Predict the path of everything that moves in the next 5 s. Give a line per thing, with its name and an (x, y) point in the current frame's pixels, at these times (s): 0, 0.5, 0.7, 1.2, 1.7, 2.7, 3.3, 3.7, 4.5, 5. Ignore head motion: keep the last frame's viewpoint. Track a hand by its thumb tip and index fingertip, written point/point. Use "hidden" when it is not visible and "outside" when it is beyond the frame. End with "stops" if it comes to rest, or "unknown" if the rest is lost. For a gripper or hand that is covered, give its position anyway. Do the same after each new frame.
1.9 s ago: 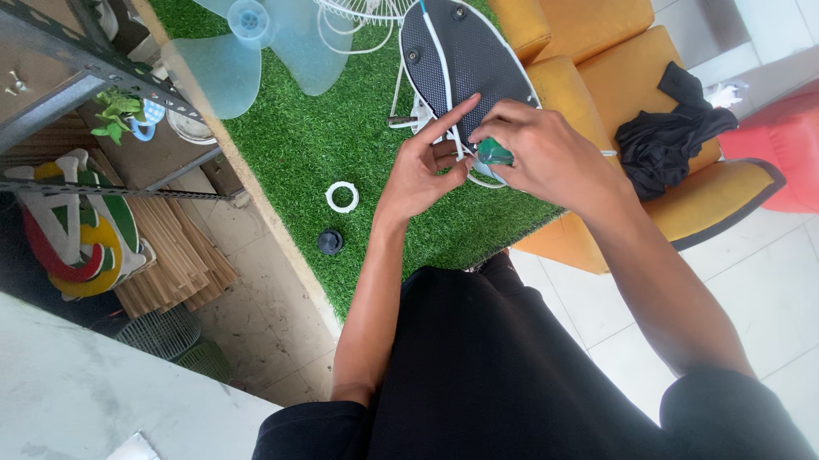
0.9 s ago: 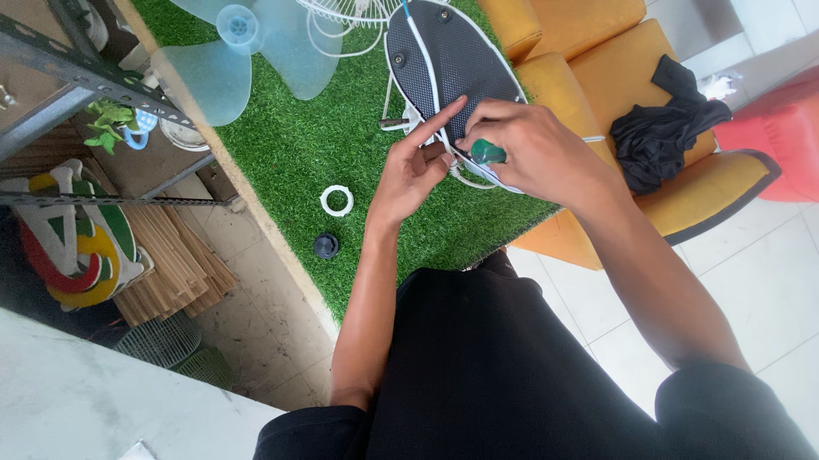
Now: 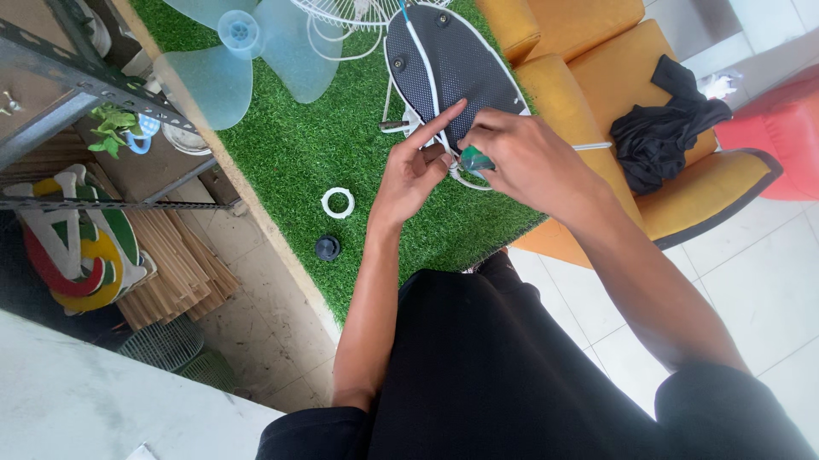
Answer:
green-handled screwdriver: (475, 160) (471, 162) (474, 154) (476, 153) (476, 155) (584, 150) (563, 223) (547, 229) (548, 219) (553, 194)
fan body with black and white oval base: (454, 84) (452, 86) (453, 85) (451, 84) (452, 87) (460, 96) (456, 108) stops
left hand: (447, 165)/(461, 106) (445, 165)/(459, 105) (445, 164)/(458, 105) (446, 164)/(457, 106) (445, 163)/(459, 105) (447, 163)/(459, 109) (439, 166)/(450, 122) stops
right hand: (487, 174)/(469, 144) (484, 179)/(468, 147) (480, 172)/(468, 139) (482, 172)/(470, 142) (483, 175)/(470, 143) (534, 148)/(531, 132) (552, 183)/(551, 180) (523, 216)/(521, 207) (525, 203)/(528, 200) (535, 180)/(544, 176)

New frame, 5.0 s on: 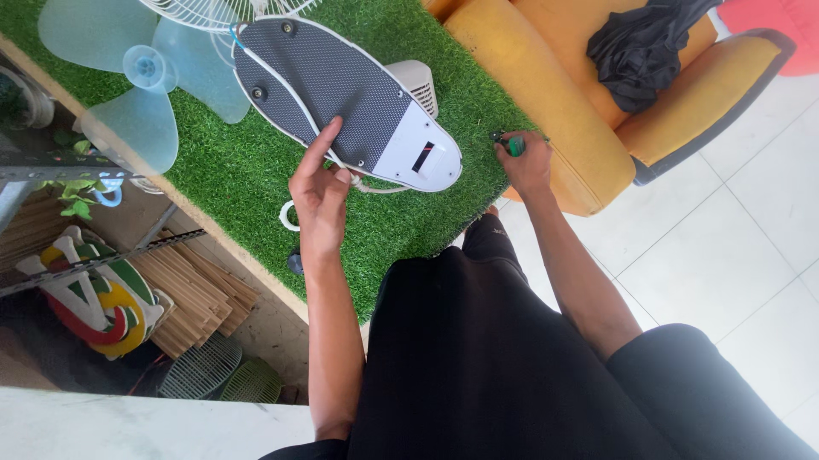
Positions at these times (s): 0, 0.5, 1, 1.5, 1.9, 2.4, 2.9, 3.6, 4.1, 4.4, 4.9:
green-handled screwdriver: (516, 149) (522, 152) (521, 151) (508, 150) (479, 131) (463, 134) (467, 145) (461, 74) (477, 132) (490, 185) (544, 208)
fan body with black and white oval base: (344, 103) (345, 103) (345, 106) (356, 113) (359, 123) (368, 124) (381, 142) (360, 75) (375, 129) (398, 184) (412, 217)
left hand: (349, 167)/(339, 124) (350, 168)/(340, 126) (356, 174)/(268, 108) (338, 156)/(261, 107) (331, 164)/(275, 109) (297, 133)/(278, 101) (318, 135)/(316, 125) (293, 97)/(281, 65) (288, 140)/(287, 93) (321, 189)/(335, 143) (354, 227)/(375, 173)
right hand: (492, 139)/(502, 131) (493, 136)/(502, 137) (490, 137)/(500, 136) (474, 125)/(470, 119) (428, 141)/(426, 97) (417, 141)/(417, 110) (422, 157)/(421, 123) (408, 76)/(416, 57) (432, 139)/(436, 115) (449, 199)/(453, 169) (530, 197)/(511, 180)

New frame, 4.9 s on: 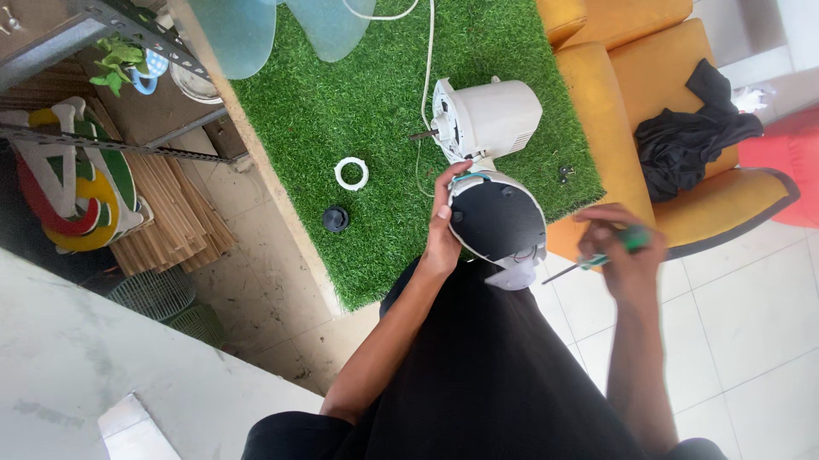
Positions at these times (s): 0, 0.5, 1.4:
green-handled screwdriver: (609, 252) (660, 267) (560, 256)
fan body with black and white oval base: (496, 217) (491, 173) (470, 166)
left hand: (445, 207)/(467, 165) (423, 148)/(436, 117) (400, 145)/(407, 110)
right hand: (598, 238)/(588, 217) (668, 236)/(663, 234) (533, 252)/(538, 212)

